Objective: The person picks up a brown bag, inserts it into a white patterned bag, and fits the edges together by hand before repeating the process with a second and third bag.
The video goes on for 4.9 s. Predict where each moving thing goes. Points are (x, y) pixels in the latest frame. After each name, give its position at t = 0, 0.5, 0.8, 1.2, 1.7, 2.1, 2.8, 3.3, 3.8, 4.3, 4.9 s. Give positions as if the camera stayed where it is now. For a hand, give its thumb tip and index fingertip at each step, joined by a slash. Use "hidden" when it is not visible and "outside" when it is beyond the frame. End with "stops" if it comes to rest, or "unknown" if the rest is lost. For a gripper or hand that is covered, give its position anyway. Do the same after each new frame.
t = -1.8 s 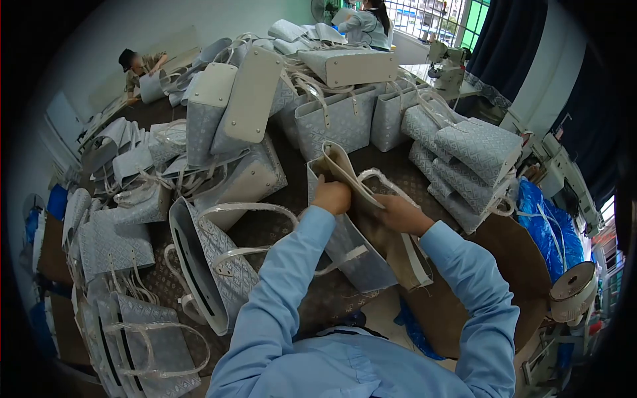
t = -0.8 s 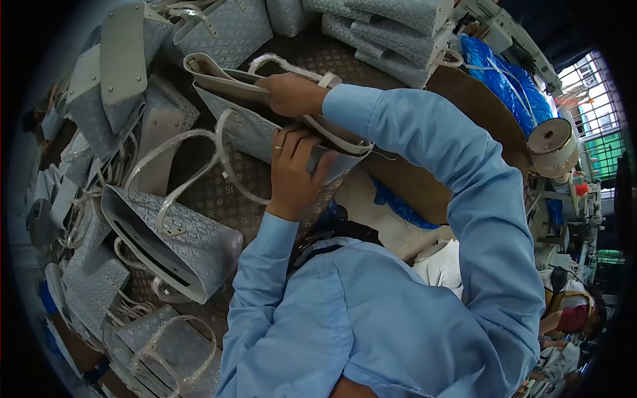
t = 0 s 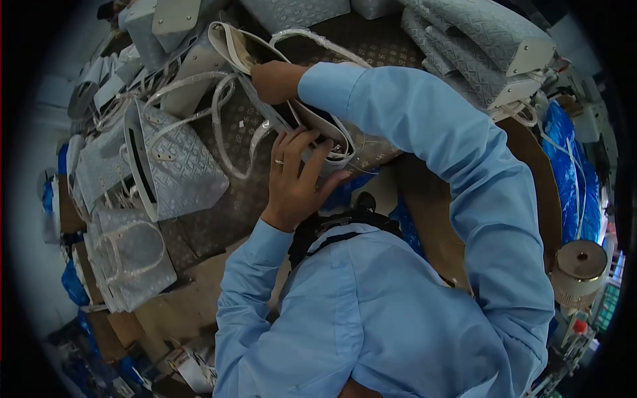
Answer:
white patterned tote bag: (279, 107) (292, 106) (296, 107) (296, 108) (290, 106) (298, 100) (302, 104) (297, 106) (302, 98) stops
brown inner lining bag: (284, 92) (294, 96) (297, 96) (298, 101) (290, 97) (296, 92) (297, 89) (288, 85) (294, 79) stops
left hand: (345, 172)/(330, 143) (355, 160)/(343, 143) (356, 154)/(345, 140) (353, 155)/(344, 141) (348, 167)/(341, 145) (346, 163)/(339, 144) (352, 168)/(330, 124) (343, 167)/(317, 124) (342, 163)/(322, 119) (343, 162)/(323, 116) (340, 158)/(305, 117)
right hand: (267, 93)/(267, 91) (268, 91)/(268, 83) (270, 87)/(267, 83) (246, 73)/(246, 55) (354, 150)/(341, 135) (351, 150)/(347, 136) (354, 145)/(339, 134) (339, 131)/(331, 130) (342, 117)/(344, 117) (346, 120)/(343, 119) (346, 115)/(343, 118)

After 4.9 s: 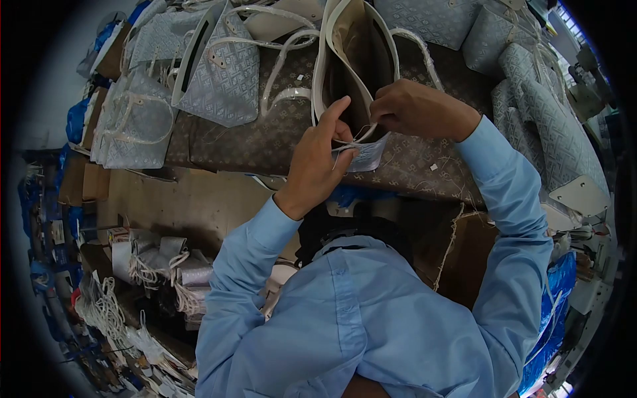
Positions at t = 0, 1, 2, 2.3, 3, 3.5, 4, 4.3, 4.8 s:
white patterned tote bag: (355, 84) (358, 76) (367, 80) (365, 82) (357, 81) (363, 73) (363, 79) stops
left hand: (351, 154)/(344, 100) (356, 158)/(364, 111) (367, 160)/(374, 118) (368, 160)/(380, 119) (364, 162)/(363, 155) (381, 159)/(376, 151) (382, 171)/(384, 134) (381, 174)/(387, 135) (361, 169)/(370, 142)
right hand: (382, 123)/(378, 124) (389, 144)/(364, 109) (398, 156)/(370, 114) (389, 163)/(381, 142) (388, 157)/(382, 141) (393, 156)/(380, 135) (393, 169)/(392, 151) (380, 166)/(384, 149) (375, 172)/(372, 154)

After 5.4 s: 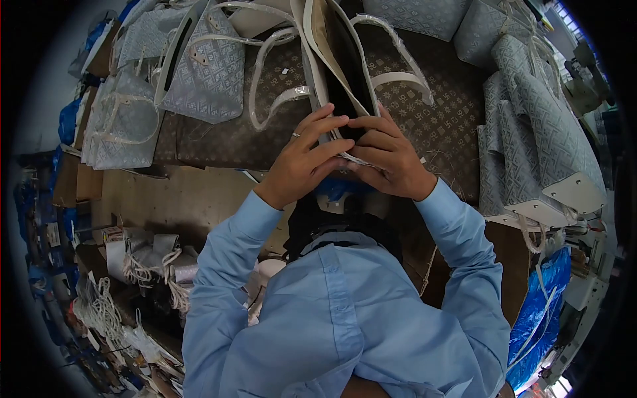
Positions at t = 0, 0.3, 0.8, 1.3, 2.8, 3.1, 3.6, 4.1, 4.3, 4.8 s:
white patterned tote bag: (338, 76) (336, 75) (335, 72) (338, 67) (323, 61) (335, 70) (331, 46) (328, 21) stops
brown inner lining bag: (339, 64) (337, 63) (337, 58) (339, 57) (330, 45) (353, 53) (336, 46) (331, 20) stops
left hand: (343, 164)/(351, 144) (339, 164)/(348, 149) (333, 159)/(340, 152) (368, 169)/(361, 152) (258, 40)/(269, 32) (295, 2)/(322, 15) (297, 121)/(291, 75) (288, 65)/(304, 45) (294, 60)/(326, 34) (285, 82)/(307, 62)
right hand: (349, 165)/(351, 155) (349, 164)/(350, 156) (367, 162)/(364, 143) (371, 168)/(369, 158) (369, 139)/(404, 111) (408, 160)/(418, 145) (409, 4)/(399, 5) (322, 101)/(337, 65) (320, 104)/(340, 70) (320, 91)/(325, 66)

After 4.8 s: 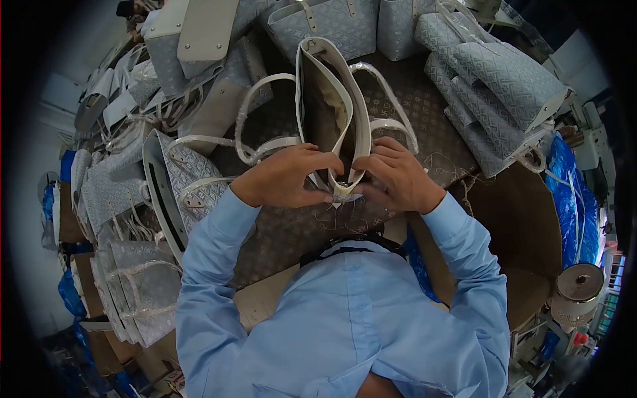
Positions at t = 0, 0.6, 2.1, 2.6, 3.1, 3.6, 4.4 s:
white patterned tote bag: (333, 124) (342, 119) (318, 124) (323, 124) (323, 130) (327, 142) (326, 143)
brown inner lining bag: (332, 115) (334, 102) (316, 113) (322, 116) (323, 118) (327, 132) (323, 132)
left hand: (330, 200)/(342, 174) (336, 165)/(332, 150) (340, 174)/(323, 165) (347, 192)/(339, 173) (344, 188)/(345, 168) stops
right hand: (361, 190)/(357, 169) (365, 160)/(373, 149) (366, 163)/(344, 156) (366, 167)/(358, 161) (366, 168)/(354, 162) (370, 168)/(350, 165) (359, 175)/(355, 168)

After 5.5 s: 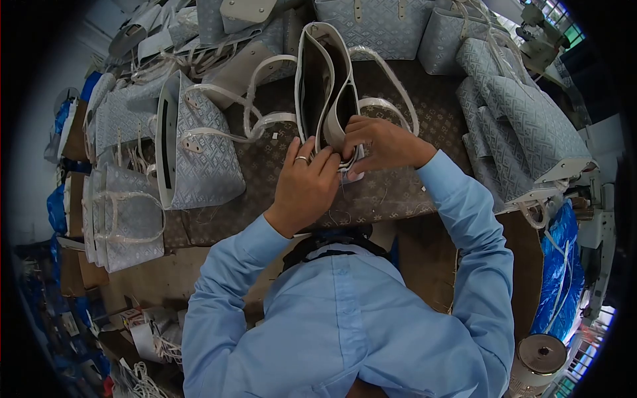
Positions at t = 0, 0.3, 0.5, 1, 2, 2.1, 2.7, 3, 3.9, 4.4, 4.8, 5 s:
left hand: (339, 179)/(334, 160) (334, 175)/(331, 160) (340, 177)/(335, 162) (342, 177)/(338, 166) (349, 175)/(348, 167) (349, 174)/(347, 168) (353, 178)/(341, 176) (362, 175)/(345, 172) (341, 179)/(340, 167) (328, 171)/(327, 160) (331, 178)/(332, 173) (330, 181)/(329, 175)
right hand: (356, 179)/(350, 158) (361, 174)/(348, 156) (363, 174)/(350, 157) (366, 173)/(354, 159) (360, 170)/(352, 156) (360, 171)/(351, 155) (359, 95)/(349, 89) (348, 90)/(335, 88) (353, 139)/(346, 131) (388, 143)/(370, 129) (377, 151)/(364, 137) (348, 177)/(342, 154)

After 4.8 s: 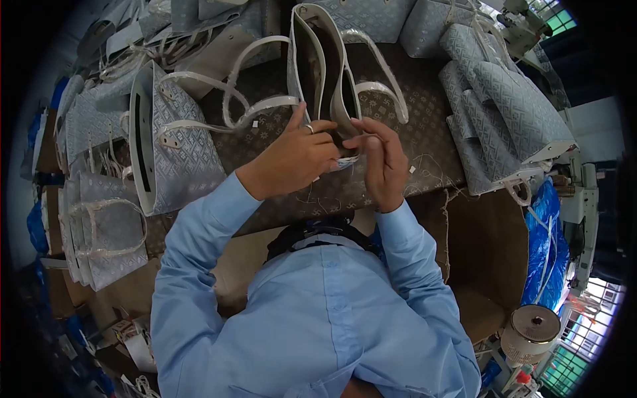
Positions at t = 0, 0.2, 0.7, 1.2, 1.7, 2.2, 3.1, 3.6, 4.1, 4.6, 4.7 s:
white patterned tote bag: (324, 88) (322, 91) (324, 92) (325, 97) (333, 115) (352, 137) (400, 167) (390, 156) stops
brown inner lining bag: (325, 80) (323, 81) (325, 81) (328, 83) (341, 99) (365, 119) (408, 154) (400, 143) (400, 143) (396, 143) (393, 143)
left hand: (332, 166)/(331, 161) (331, 169)/(329, 163) (306, 125)/(308, 105) (320, 133)/(313, 130) (318, 122)/(319, 113) (304, 54)/(297, 53) (346, 136)/(360, 104) (384, 98)/(366, 110) (374, 85)/(359, 93) (385, 91)/(371, 99) (382, 82)/(368, 84)
right hand: (382, 136)/(367, 122) (352, 164)/(345, 140) (339, 174)/(337, 153) (334, 167)/(337, 156) (371, 198)/(375, 183) (406, 213)/(417, 204) (438, 197)/(462, 156) (400, 152)/(425, 130) (426, 151)/(436, 139) (418, 146)/(425, 143) (409, 163)/(416, 160)

